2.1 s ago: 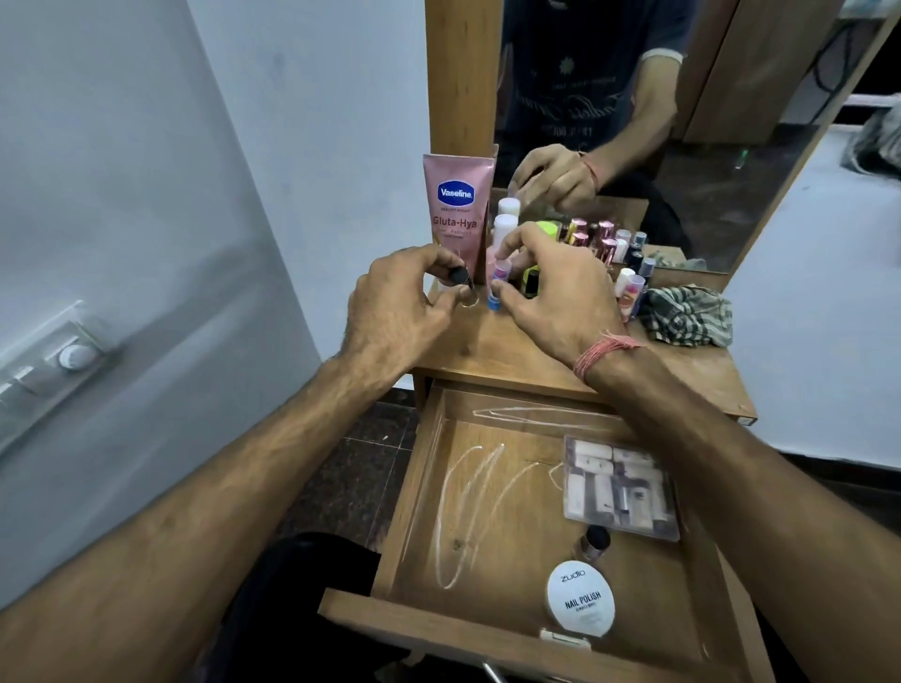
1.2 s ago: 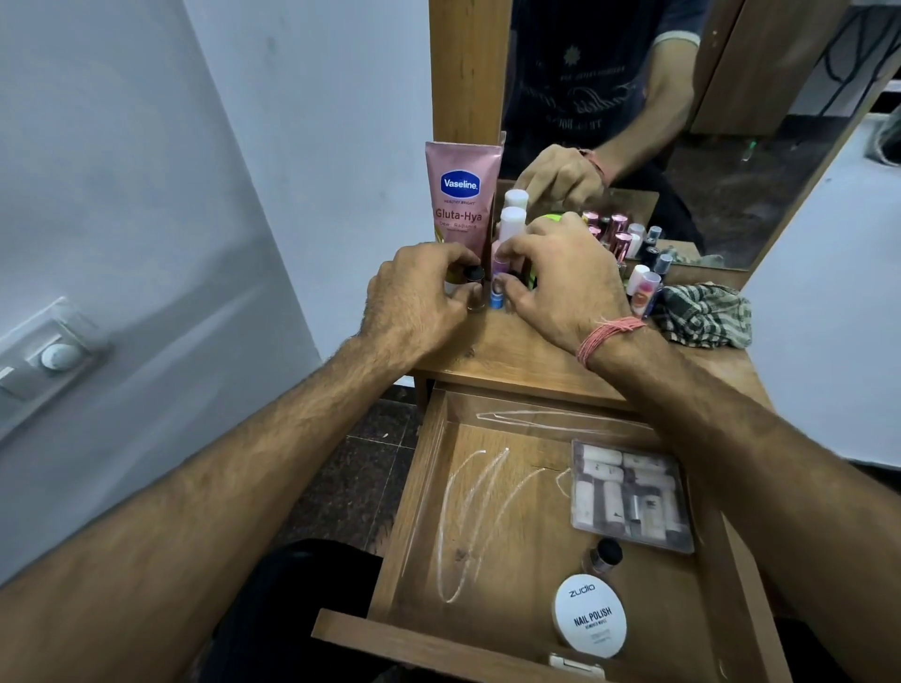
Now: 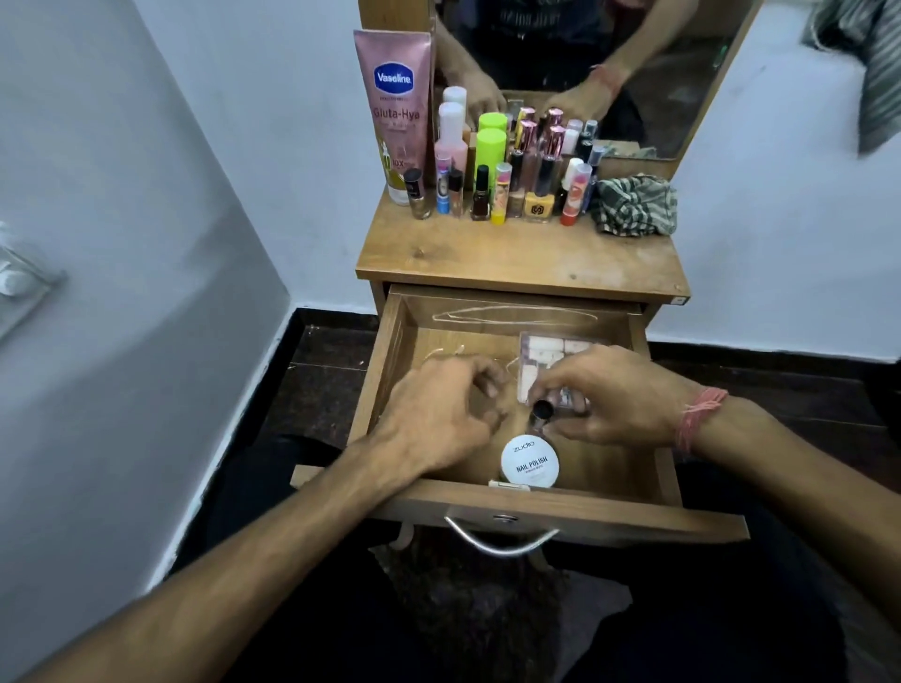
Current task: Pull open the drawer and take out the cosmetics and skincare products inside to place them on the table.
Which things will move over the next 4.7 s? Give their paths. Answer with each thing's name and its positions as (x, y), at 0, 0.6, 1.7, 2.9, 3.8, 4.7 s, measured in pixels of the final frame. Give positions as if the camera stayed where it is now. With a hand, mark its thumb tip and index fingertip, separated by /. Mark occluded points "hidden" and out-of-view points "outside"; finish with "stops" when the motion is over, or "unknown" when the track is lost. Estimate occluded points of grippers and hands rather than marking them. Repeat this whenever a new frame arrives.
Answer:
small nail polish bottle with black cap: (541, 415) (425, 225) (416, 192) stops
round white nail polish remover tub: (529, 463) (529, 463) (529, 463) (399, 227) (399, 237) (399, 237)
clear plastic box of false nails: (559, 366) (559, 366) (559, 366) (559, 366) (563, 370) (522, 338)
left hand: (502, 410)/(507, 379) (424, 250)/(427, 221) (463, 364)/(465, 355) (391, 251)/(320, 180) (497, 367)/(507, 356) (469, 356)/(475, 360)
right hand: (542, 430)/(529, 406) (429, 244)/(435, 203) (534, 412)/(527, 410) (418, 249)/(431, 215) (558, 377)/(554, 357) (544, 394)/(550, 351)

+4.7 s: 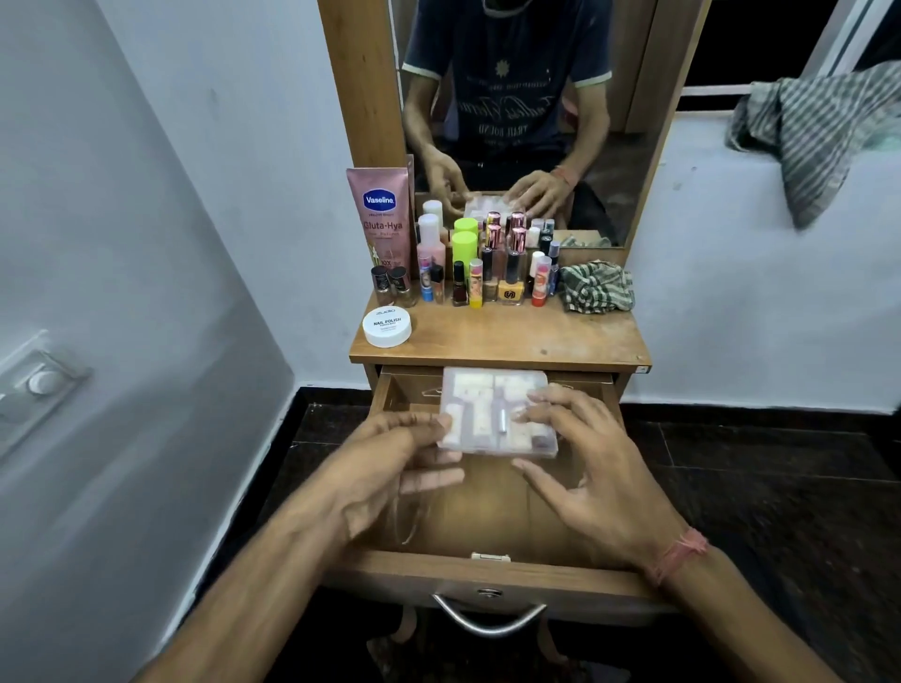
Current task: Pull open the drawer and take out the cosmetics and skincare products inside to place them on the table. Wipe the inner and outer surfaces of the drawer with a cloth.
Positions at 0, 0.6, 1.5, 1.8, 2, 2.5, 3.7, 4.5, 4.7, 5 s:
clear plastic box of false nails: (497, 413) (484, 338) (487, 328) stops
green and white checked cloth: (595, 287) (595, 287) (588, 288) (609, 359) (576, 450) (558, 456) (516, 442) (492, 455) (506, 453) (466, 439)
left hand: (450, 431)/(457, 434) (447, 359)/(447, 361) (399, 376)/(384, 395) (392, 383)/(379, 393) (392, 386)/(378, 395) (389, 388)/(377, 395) (391, 390)/(381, 398) (386, 382)/(375, 401) (388, 380)/(382, 408) (388, 380)/(383, 409)
right hand: (520, 465)/(522, 424) (513, 370)/(510, 345) (577, 301)/(588, 266) (598, 369)/(634, 345) (582, 473)/(584, 439) (559, 436)/(563, 443) (565, 486)/(550, 469) (505, 459)/(472, 426) (509, 455)/(487, 423) (483, 440)/(451, 410)

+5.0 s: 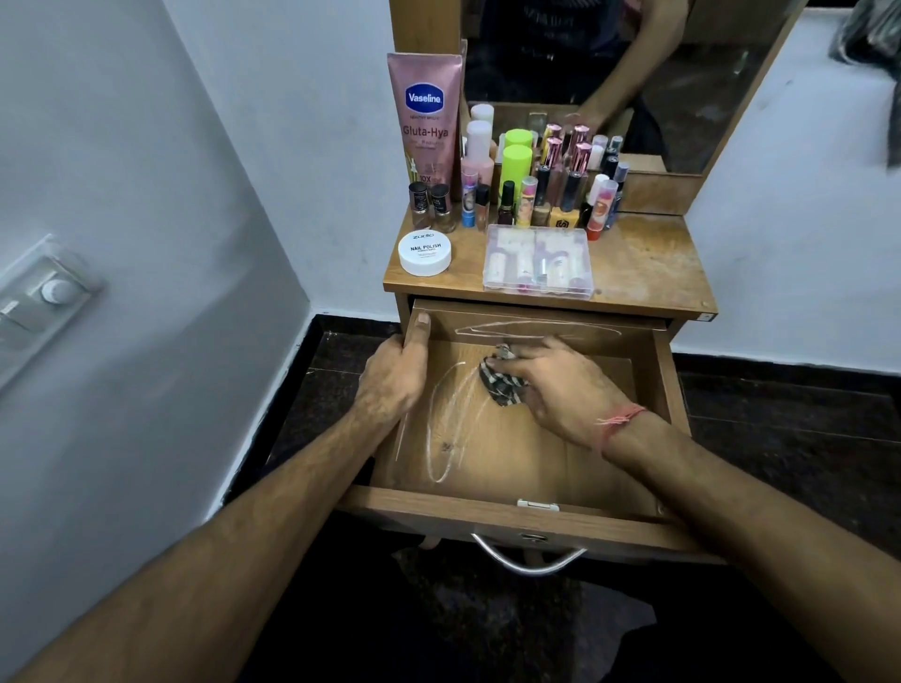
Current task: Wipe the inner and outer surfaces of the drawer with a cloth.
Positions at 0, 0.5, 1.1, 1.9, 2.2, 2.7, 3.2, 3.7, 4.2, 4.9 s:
green and white checked cloth: (504, 377) (453, 366) (446, 362) (528, 370) (435, 360) (465, 382) (443, 438) (455, 466) (465, 460) (552, 437)
right hand: (522, 380)/(489, 347) (482, 372)/(436, 339) (463, 356)/(446, 345) (538, 380)/(516, 347) (455, 363)/(433, 350) (489, 379)/(434, 353) (467, 426)/(408, 422) (476, 470)/(421, 463) (486, 476)/(434, 471) (541, 439)/(543, 408)

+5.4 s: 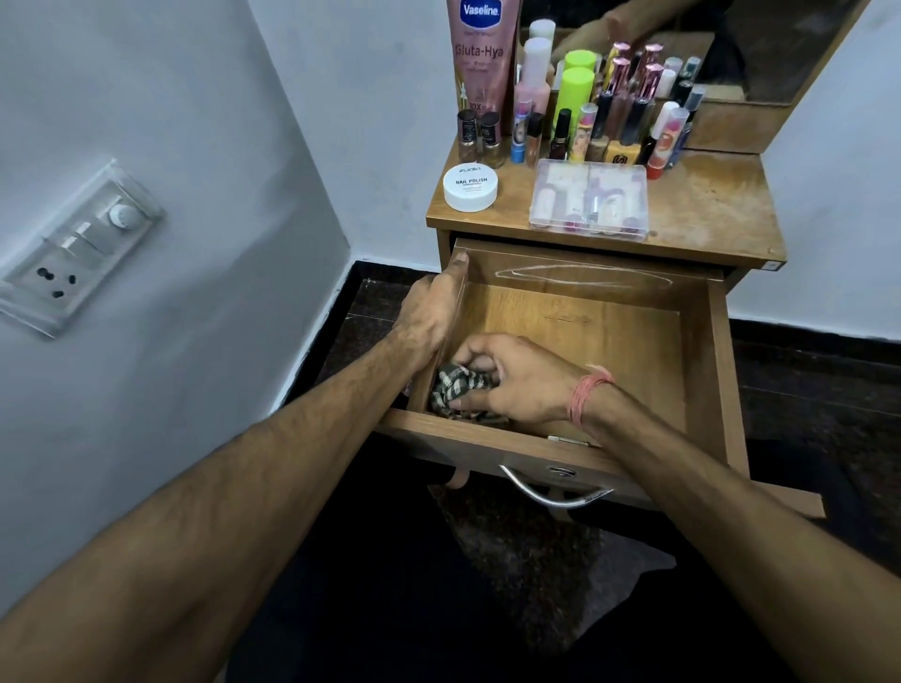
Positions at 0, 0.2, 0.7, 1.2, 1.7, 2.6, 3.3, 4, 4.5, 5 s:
green and white checked cloth: (463, 393) (460, 388) (467, 370) (467, 381) (482, 296) (461, 394) (473, 278) (465, 395) (479, 354) (503, 279)
left hand: (463, 250)/(449, 277) (461, 254)/(453, 276) (442, 245)/(464, 281) (437, 248)/(461, 283) (442, 247)/(455, 281) (440, 244)/(457, 282) (442, 244)/(455, 283) (439, 241)/(454, 279) (438, 241)/(451, 282) (444, 248)/(444, 281)
right hand: (452, 408)/(451, 378) (453, 408)/(453, 376) (459, 375)/(456, 349) (462, 377)/(458, 351) (484, 291)/(474, 267) (462, 404)/(438, 384) (474, 276)/(479, 255) (482, 416)/(466, 411) (480, 365)/(464, 333) (534, 303)/(502, 270)

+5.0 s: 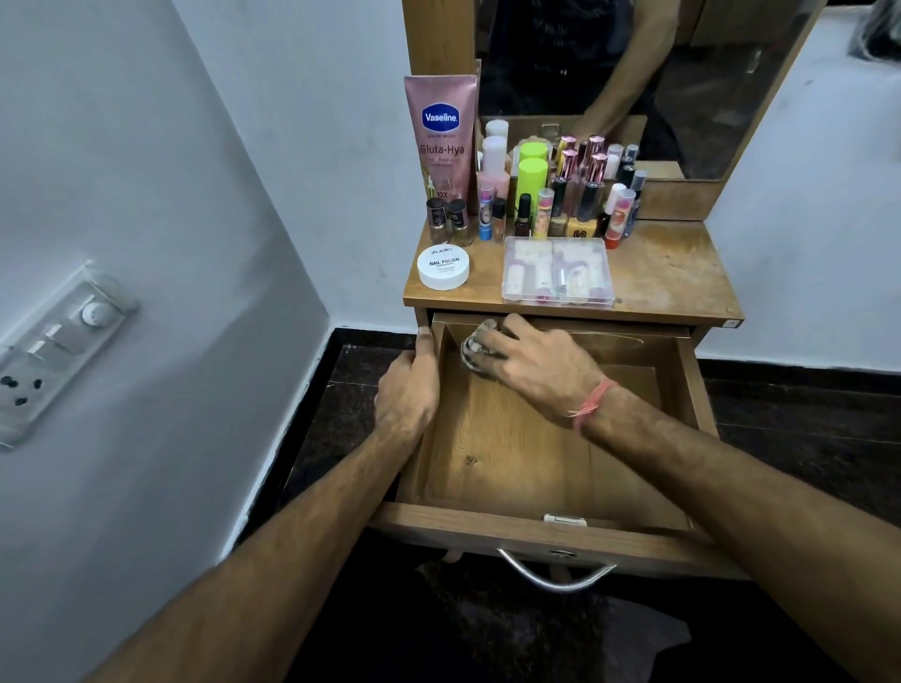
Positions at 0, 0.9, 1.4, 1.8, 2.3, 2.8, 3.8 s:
green and white checked cloth: (481, 349) (521, 353) (605, 364) (611, 362) (618, 359) (622, 352) (410, 459)
left hand: (422, 324)/(424, 352) (432, 324)/(427, 352) (429, 325)/(424, 354) (433, 323)/(424, 352) (428, 320)/(428, 356) (405, 320)/(422, 352) (385, 356)/(420, 390)
right hand: (514, 370)/(480, 341) (562, 368)/(535, 348) (633, 366)/(626, 351) unknown

